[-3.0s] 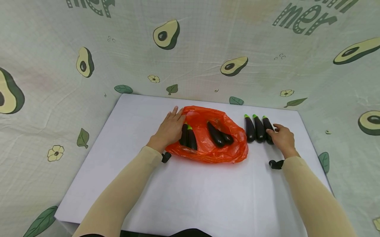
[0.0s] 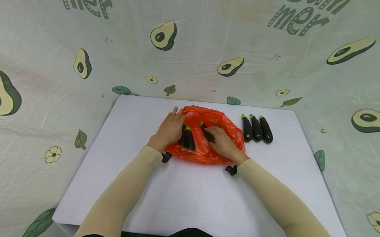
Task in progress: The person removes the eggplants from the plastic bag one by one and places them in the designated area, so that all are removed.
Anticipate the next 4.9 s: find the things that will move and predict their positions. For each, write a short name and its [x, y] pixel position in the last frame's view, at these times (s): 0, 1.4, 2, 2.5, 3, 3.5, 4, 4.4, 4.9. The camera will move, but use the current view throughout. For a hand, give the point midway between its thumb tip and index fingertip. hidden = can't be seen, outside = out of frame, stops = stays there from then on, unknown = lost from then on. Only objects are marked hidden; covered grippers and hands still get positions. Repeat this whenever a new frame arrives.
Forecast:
dark purple eggplant with green stem: [209, 134] [205, 130] [212, 129] [223, 123] [237, 116] [257, 113] [272, 117] [283, 121] [279, 127]
right hand: [209, 136] [208, 132] [213, 128] [225, 121] [241, 114] [262, 109] [278, 114] [290, 117] [285, 124]

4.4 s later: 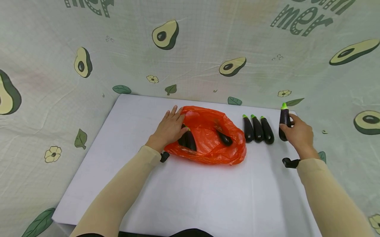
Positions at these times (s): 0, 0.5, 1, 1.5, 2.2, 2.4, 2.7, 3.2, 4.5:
dark purple eggplant with green stem: [284, 122] [281, 128] [278, 129] stops
right hand: [291, 118] [287, 125] [284, 126] [283, 126] [285, 124] [282, 122] [276, 119] [265, 114] [211, 127]

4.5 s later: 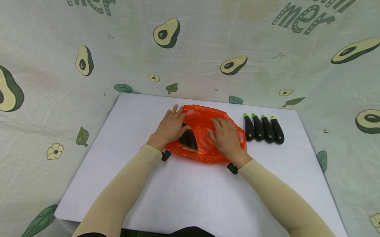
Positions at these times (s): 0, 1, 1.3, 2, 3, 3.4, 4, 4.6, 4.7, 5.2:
dark purple eggplant with green stem: [192, 139] [194, 135] [197, 134] [202, 132] [211, 131] [220, 127] [243, 128] [256, 144] [256, 149] [259, 156]
right hand: [212, 125] [196, 137] [200, 135] [203, 132] [213, 128] [223, 125] [248, 125] [262, 141] [261, 145] [263, 152]

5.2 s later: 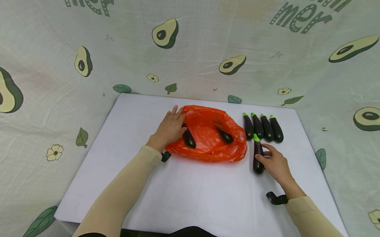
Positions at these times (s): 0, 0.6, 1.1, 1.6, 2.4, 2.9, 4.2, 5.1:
dark purple eggplant with green stem: [188, 137] [188, 137] [188, 137] [188, 137] [188, 137] [188, 137] [187, 134] [196, 132]
right hand: [262, 151] [263, 153] [264, 154] [264, 153] [260, 145] [250, 133] [187, 129] [199, 135]

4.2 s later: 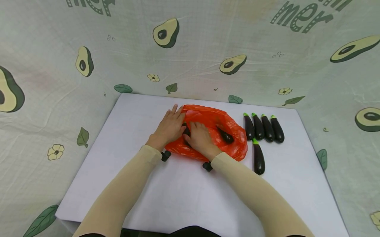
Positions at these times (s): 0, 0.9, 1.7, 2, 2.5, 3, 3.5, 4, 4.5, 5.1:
dark purple eggplant with green stem: [187, 134] [197, 132] [202, 130] [209, 130] [225, 126] [244, 125] [271, 133] [274, 153] [272, 156] [271, 158]
right hand: [187, 129] [200, 135] [204, 131] [211, 129] [228, 126] [250, 123] [278, 131] [280, 151] [276, 154] [276, 155]

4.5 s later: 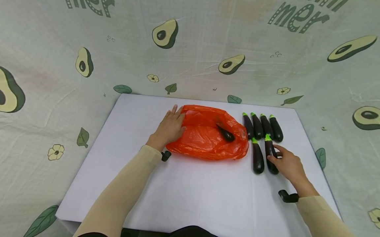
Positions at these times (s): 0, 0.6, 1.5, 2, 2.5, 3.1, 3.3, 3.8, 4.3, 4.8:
dark purple eggplant with green stem: [226, 134] [226, 134] [226, 134] [226, 134] hidden hidden hidden [223, 127] [207, 132] [208, 131]
right hand: [275, 153] [275, 154] [274, 150] [249, 132] [214, 131] [217, 127] [219, 127] [223, 127] [211, 134] [213, 133]

